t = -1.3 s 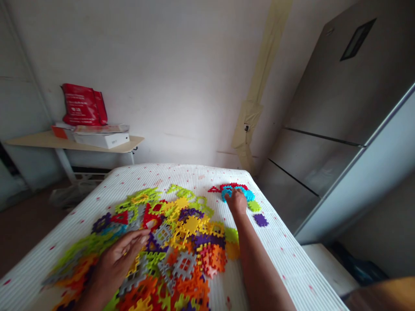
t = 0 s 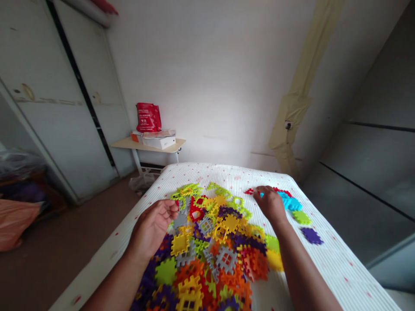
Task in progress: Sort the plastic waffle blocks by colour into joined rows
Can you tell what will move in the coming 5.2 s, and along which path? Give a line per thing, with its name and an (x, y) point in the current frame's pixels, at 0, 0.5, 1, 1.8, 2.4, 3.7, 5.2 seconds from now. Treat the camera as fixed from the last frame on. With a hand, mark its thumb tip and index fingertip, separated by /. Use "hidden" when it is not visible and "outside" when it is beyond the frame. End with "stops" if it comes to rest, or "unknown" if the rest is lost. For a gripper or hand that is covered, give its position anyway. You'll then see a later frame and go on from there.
light blue waffle block: hidden (171, 212) (189, 217) (197, 220) (244, 188) (267, 197) (268, 197)
pile of mixed-colour waffle blocks: (204, 246) (204, 246) (204, 246) (204, 246) (204, 246) (204, 246) (202, 262)
left hand: (163, 203)/(175, 204) (172, 221)/(176, 218) (185, 216)/(186, 215) (194, 219)/(195, 215) (193, 220)/(193, 216) (191, 217)/(192, 217) outside
right hand: (257, 192)/(256, 190) (248, 196)/(246, 193) (233, 204)/(229, 201) (199, 232)/(200, 215) (244, 196)/(247, 187) (267, 190)/(268, 187) outside

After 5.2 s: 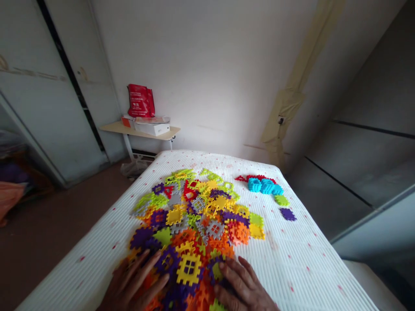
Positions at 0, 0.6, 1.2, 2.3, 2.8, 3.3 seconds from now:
pile of mixed-colour waffle blocks: (195, 229) (194, 219) (199, 222) (191, 221) (193, 221) (193, 219)
left hand: outside/(168, 273) (178, 274)/(182, 239) (186, 209)/(192, 197) (152, 191)/(149, 186) (161, 192)/(164, 188) unknown
right hand: (226, 306)/(215, 291) (216, 258)/(211, 247) (221, 198)/(219, 201) (244, 213)/(245, 205) (238, 206)/(237, 199) (208, 225)/(204, 214)

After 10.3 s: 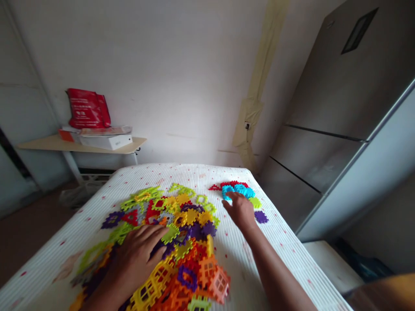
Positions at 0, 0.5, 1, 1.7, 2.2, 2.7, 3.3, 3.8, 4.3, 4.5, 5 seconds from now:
solid lime green waffle block: (170, 233) (172, 230) (170, 228) (177, 227) (231, 189) (255, 199) stops
left hand: (161, 243)/(168, 231) (164, 240)/(167, 246) (161, 236)/(163, 243) (170, 229)/(164, 222) (165, 237)/(165, 230) (185, 258)/(188, 243) (185, 255)/(187, 245) (182, 253)/(188, 243) (180, 253)/(190, 247) (178, 254)/(191, 245) (178, 253)/(192, 242)
right hand: (226, 201)/(226, 195) (202, 220)/(201, 215) (201, 222)/(199, 216) (178, 242)/(182, 220) (231, 197)/(234, 191) (255, 202)/(259, 202) (255, 204)/(259, 203) (242, 203)/(241, 198) (216, 223)/(216, 215) stops

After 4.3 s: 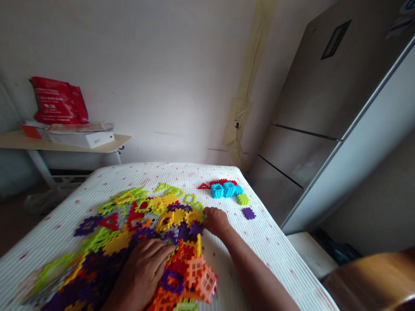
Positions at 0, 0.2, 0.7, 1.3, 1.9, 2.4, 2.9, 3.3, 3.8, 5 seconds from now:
lime green window waffle block: (202, 218) (201, 217) (201, 219) (202, 221) (222, 219) (220, 216) (233, 201) stops
right hand: (204, 222)/(205, 214) (205, 224)/(205, 217) (206, 221)/(205, 217) (203, 224)/(205, 218) (231, 211)/(228, 206) (222, 221)/(223, 212) (232, 205)/(235, 202) (232, 206)/(233, 204) (232, 205)/(232, 205) (208, 209)/(206, 207)

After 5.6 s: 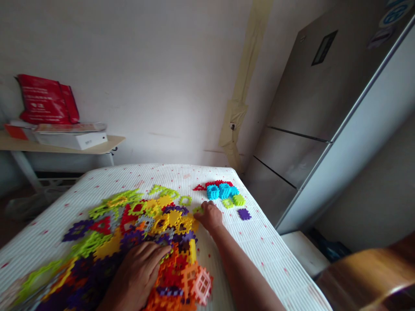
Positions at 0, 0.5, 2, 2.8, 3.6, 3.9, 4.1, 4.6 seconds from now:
lime green cut-out waffle block: (198, 211) (207, 206) (227, 202) stops
lime green lattice waffle block: (90, 243) (90, 243) (90, 243) (90, 243) (93, 242) (95, 237) (99, 234) (137, 245)
left hand: (157, 260)/(171, 249) (156, 260)/(171, 249) (156, 261)/(171, 249) (154, 260)/(172, 253) (85, 253)/(90, 236) (85, 247)/(90, 234) (90, 243)/(93, 233) (122, 251)/(132, 232)
right hand: (196, 214)/(202, 208) (206, 212)/(209, 204) (227, 206)/(229, 200) (212, 201)/(210, 201) (203, 212)/(200, 214) stops

